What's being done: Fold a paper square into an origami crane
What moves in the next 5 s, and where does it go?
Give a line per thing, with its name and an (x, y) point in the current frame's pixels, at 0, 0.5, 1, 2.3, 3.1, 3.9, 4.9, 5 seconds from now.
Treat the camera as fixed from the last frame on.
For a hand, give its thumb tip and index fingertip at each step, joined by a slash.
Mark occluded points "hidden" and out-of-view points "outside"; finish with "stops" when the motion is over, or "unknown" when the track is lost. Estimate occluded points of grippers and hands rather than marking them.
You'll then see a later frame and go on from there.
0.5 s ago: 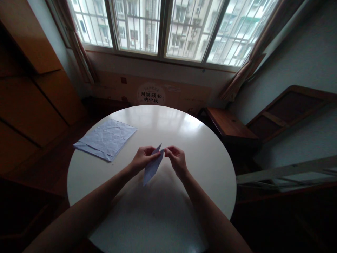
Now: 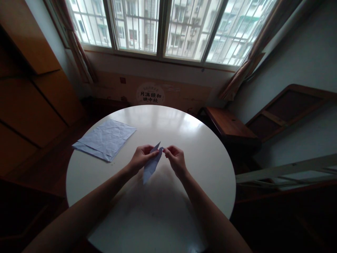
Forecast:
pale blue origami crane: (153, 163) (159, 152) (156, 149) (163, 151) (165, 153) (165, 152) (165, 157) (165, 156)
left hand: (160, 152)/(158, 152) (158, 150)/(154, 151) (157, 151)/(153, 144) (162, 157)/(162, 161) (162, 158)/(162, 163) (161, 158)/(161, 162) (162, 158)/(161, 165) (163, 159)/(159, 166)
right hand: (164, 148)/(165, 154) (173, 144)/(171, 146) (167, 148)/(162, 154) (166, 147)/(164, 149) (170, 145)/(168, 149) (171, 144)/(171, 149) (168, 146)/(167, 151) (168, 146)/(167, 150)

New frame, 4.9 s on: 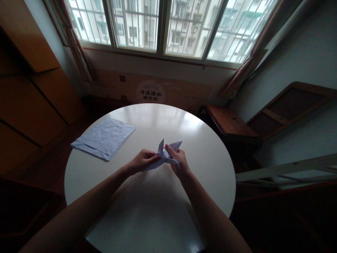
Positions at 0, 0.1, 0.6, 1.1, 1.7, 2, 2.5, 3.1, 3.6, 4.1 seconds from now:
pale blue origami crane: (164, 155) (164, 155) (164, 154) (163, 150) (163, 151) (165, 151) (163, 153) (163, 151) (169, 141) (175, 138)
left hand: (161, 157)/(160, 164) (162, 158)/(158, 165) (161, 157)/(159, 163) (159, 158)/(156, 160) (159, 158)/(157, 161) (158, 159)/(156, 160) (158, 156)/(157, 155) (157, 154)/(156, 153) (150, 143)/(150, 141) (152, 147)/(153, 146)
right hand: (167, 145)/(166, 150) (167, 144)/(166, 149) (166, 145)/(166, 149) (167, 145)/(167, 149) (167, 145)/(167, 149) (170, 146)/(169, 149) (173, 149)/(171, 152) (173, 146)/(171, 149) (176, 141)/(177, 143) (175, 143)/(171, 145)

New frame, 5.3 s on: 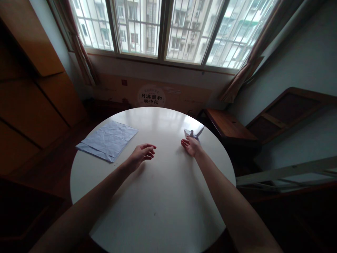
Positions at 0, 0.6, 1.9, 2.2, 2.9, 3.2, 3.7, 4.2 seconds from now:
creased pale blue paper square: (108, 139) (108, 139) (141, 130) (159, 140) (168, 158) (167, 160) (162, 157) (164, 155)
left hand: (155, 148)/(155, 149) (141, 143)/(141, 139) (137, 134)/(136, 134) unknown

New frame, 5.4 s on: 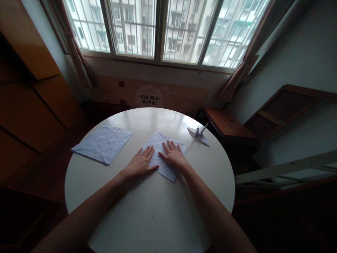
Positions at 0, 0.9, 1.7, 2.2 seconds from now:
left hand: (158, 167)/(156, 150) (158, 174)/(163, 163) (151, 159)/(153, 153) (153, 160)/(156, 157)
right hand: (160, 152)/(164, 143) (177, 148)/(177, 145) (179, 147)/(183, 145) (178, 149)/(182, 145)

